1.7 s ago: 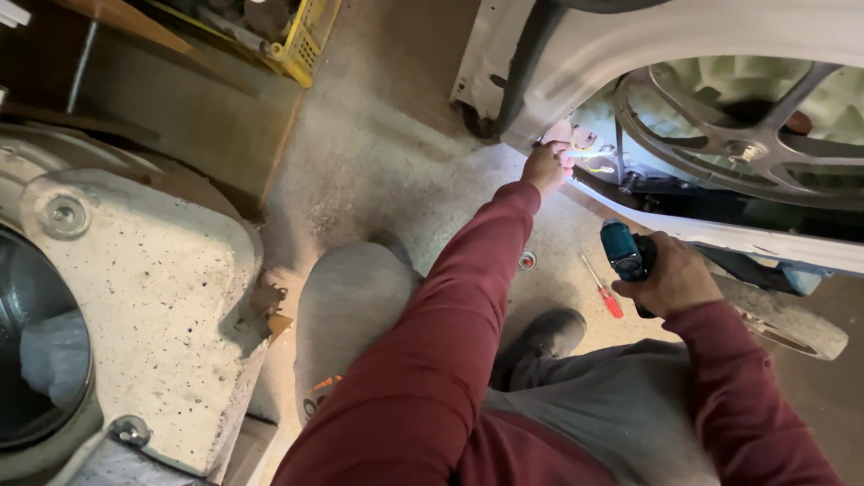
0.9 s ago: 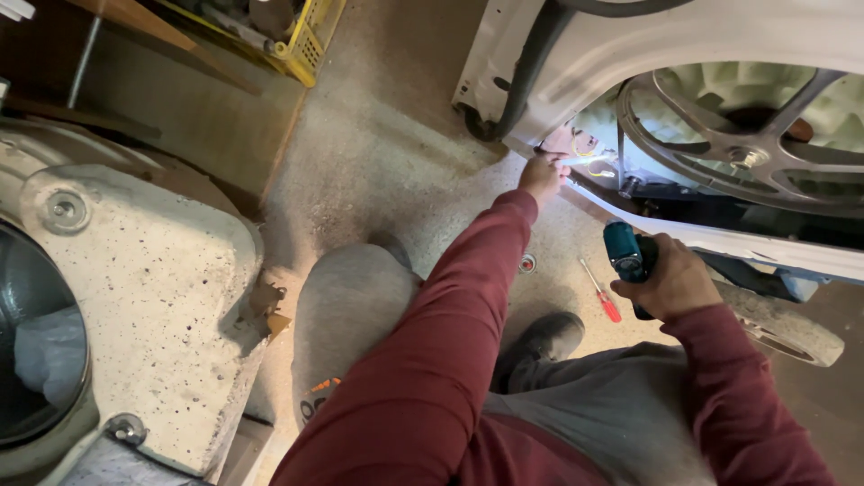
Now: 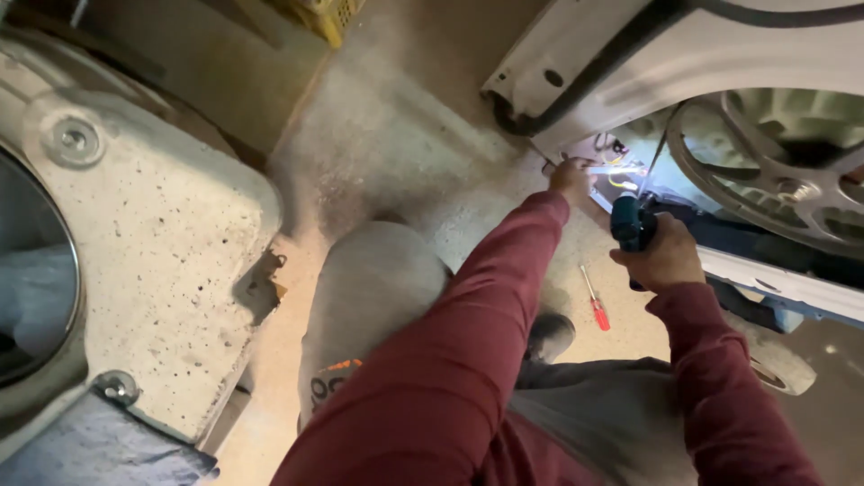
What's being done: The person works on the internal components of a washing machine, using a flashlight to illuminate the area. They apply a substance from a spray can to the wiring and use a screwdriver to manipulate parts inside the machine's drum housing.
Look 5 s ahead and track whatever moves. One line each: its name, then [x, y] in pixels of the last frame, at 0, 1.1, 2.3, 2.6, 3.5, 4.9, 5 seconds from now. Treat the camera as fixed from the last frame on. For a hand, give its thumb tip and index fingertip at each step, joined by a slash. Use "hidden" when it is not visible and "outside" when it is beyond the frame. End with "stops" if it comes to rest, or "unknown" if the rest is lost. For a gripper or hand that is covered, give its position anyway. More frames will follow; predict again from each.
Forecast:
white toothbrush: [610, 170] [607, 171] [604, 173] [608, 177] [591, 168] [596, 174] [598, 176]
left hand: [593, 173]/[591, 163] [591, 174]/[593, 168] [582, 180]/[578, 181] [586, 180]/[596, 173] [572, 160]/[566, 168] [564, 173]/[583, 159] [568, 176]/[583, 161]

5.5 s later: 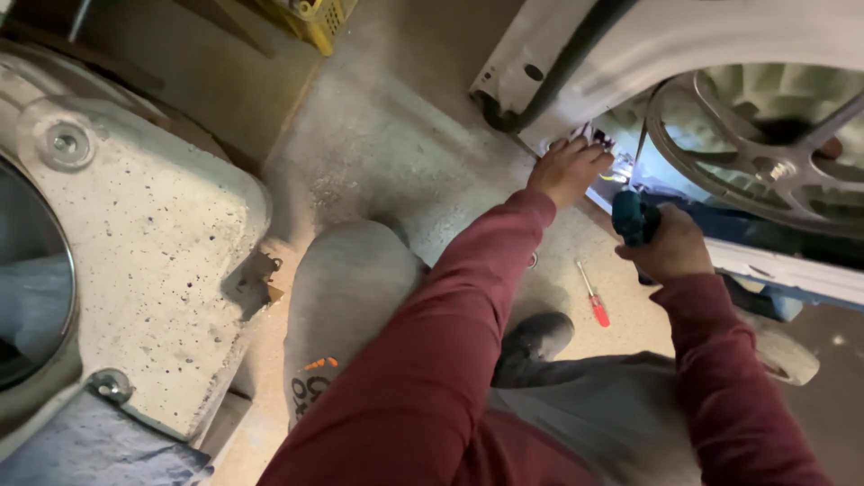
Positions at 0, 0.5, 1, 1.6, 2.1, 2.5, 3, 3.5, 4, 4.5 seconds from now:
teal cordless drill with light: [630, 217] [626, 218] [627, 219] [631, 216] [631, 218] [639, 238] [629, 235] [644, 236] [645, 241] [649, 250]
white toothbrush: [612, 177] [606, 174] [608, 176] [576, 172] [576, 160] [580, 164] [581, 163] [571, 161] [558, 152] [588, 167]
left hand: [593, 171]/[607, 164] [588, 178]/[583, 178] [584, 182]/[581, 180] [551, 178]/[551, 178] [545, 174]/[553, 162] [553, 176]/[554, 172] [561, 171]/[563, 172] [541, 171]/[544, 167] [535, 164]/[535, 162] [576, 176]/[576, 181]
right hand: [620, 251]/[651, 220] [616, 252]/[648, 223] [617, 253]/[651, 224] [622, 251]/[653, 217] [626, 251]/[657, 218] [640, 273]/[663, 232] [633, 269]/[654, 227] [648, 274]/[663, 227] [653, 274]/[666, 230] [663, 284]/[674, 231]

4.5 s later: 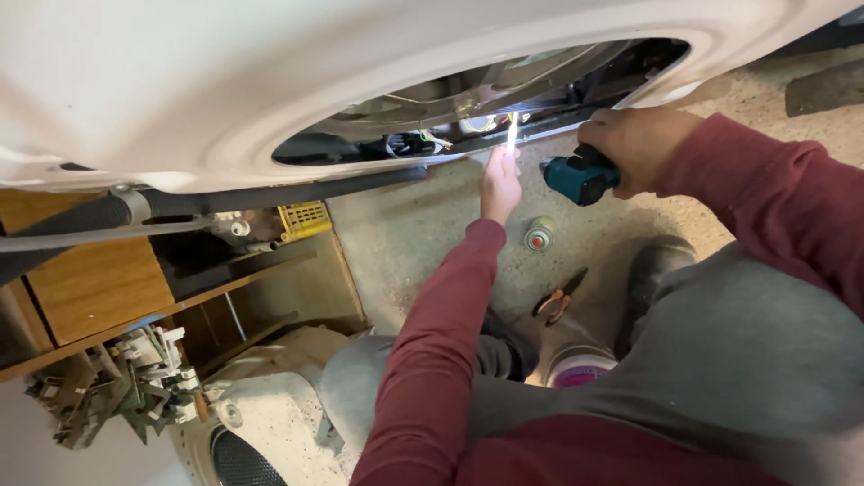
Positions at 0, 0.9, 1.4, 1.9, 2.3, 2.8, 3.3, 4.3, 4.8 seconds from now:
teal cordless drill with light: [576, 180] [530, 178] [552, 182] [542, 202] [540, 192] [544, 192] [542, 195] [542, 198] [564, 210]
white toothbrush: [512, 136] [510, 134] [499, 143] [496, 141] [499, 140] [505, 140] [509, 149] [514, 185] [488, 232]
left hand: [508, 154]/[516, 153] [507, 155]/[509, 153] [489, 170]/[491, 164] [483, 166]/[485, 158] [490, 162]/[491, 150] [497, 162]/[495, 155] [497, 164]/[496, 160] [492, 189]/[493, 185] [539, 260]/[531, 213]
right hand: [620, 193]/[583, 144] [568, 197]/[535, 154] [593, 193]/[565, 159] [579, 214]/[561, 178] [569, 213]/[557, 167] [573, 215]/[557, 166] [573, 217]/[558, 169] [576, 221]/[559, 171] [605, 229]/[580, 189]

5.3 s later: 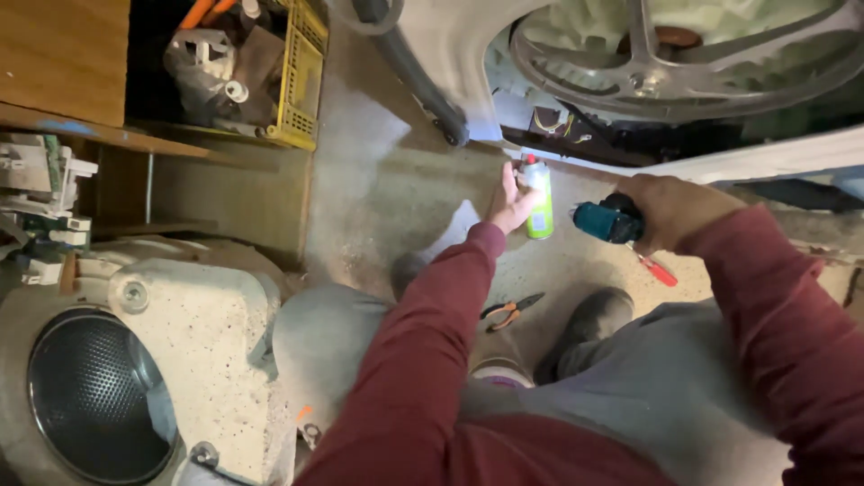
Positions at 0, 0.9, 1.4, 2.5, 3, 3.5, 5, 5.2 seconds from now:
teal cordless drill with light: [605, 221] [618, 198] [611, 193] [614, 166] [621, 159] [638, 146] [572, 224] [560, 211]
green spray can with red nozzle: [537, 198] [551, 171] [542, 165] [527, 197] [528, 198] [528, 198] [523, 197] [542, 192]
left hand: [547, 191]/[530, 165] [570, 163]/[548, 118] [551, 171]/[531, 124] [547, 213]/[521, 181] [542, 205]/[523, 181] [544, 207]/[520, 180] [534, 215]/[509, 174] [522, 219]/[500, 172]
right hand: [636, 256]/[617, 205] [637, 231]/[631, 183] [635, 224]/[627, 165] [617, 203]/[634, 157] [613, 197]/[644, 151] [615, 183]/[659, 137] [600, 257]/[586, 208] [590, 243]/[581, 195]

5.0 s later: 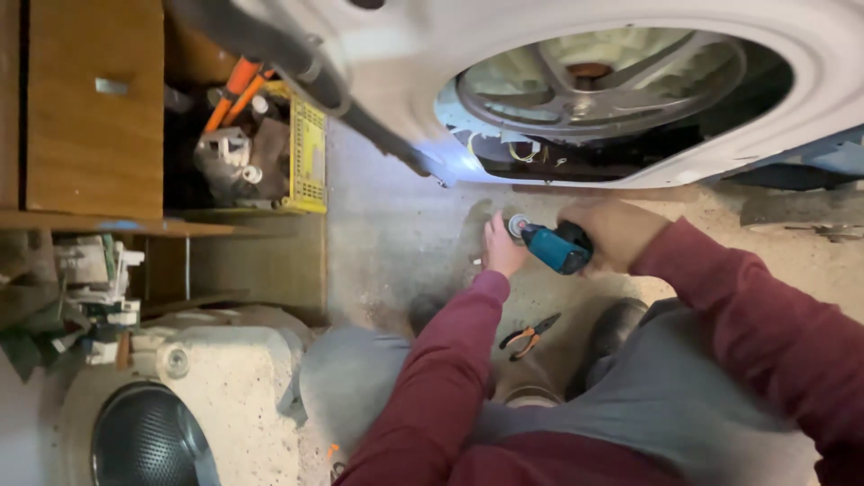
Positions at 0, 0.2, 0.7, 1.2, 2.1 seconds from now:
teal cordless drill with light: [555, 248] [544, 237] [529, 254] [563, 308] [589, 209]
green spray can with red nozzle: [516, 227] [533, 219] stops
left hand: [532, 242]/[502, 207] [521, 247]/[493, 206] [563, 333]/[576, 282] [433, 251]/[427, 222] [494, 292]/[506, 269]
right hand: [587, 275]/[565, 231] [577, 263]/[560, 219] [552, 281]/[546, 230] [590, 339]/[558, 276] [589, 245]/[599, 198]

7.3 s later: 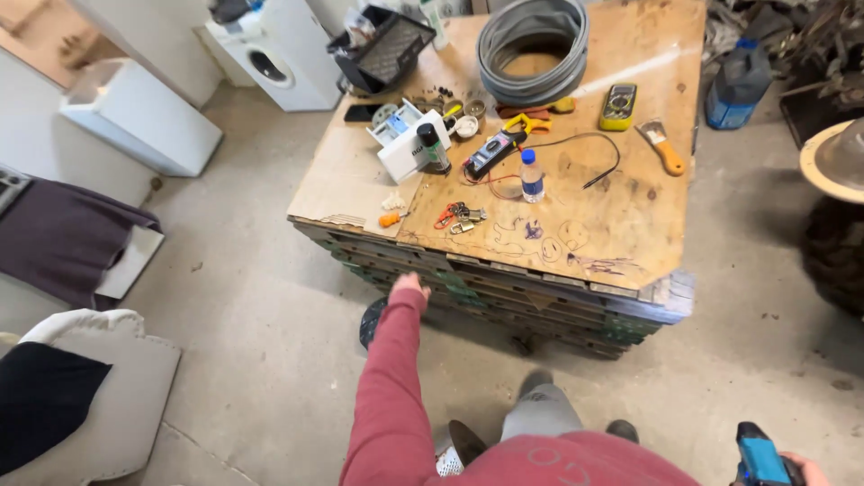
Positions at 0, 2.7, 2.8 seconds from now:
teal cordless drill with light: [761, 459] outside outside
left hand: [431, 288]/[418, 278] outside outside/[559, 483]
right hand: [764, 470]/[787, 447] outside outside

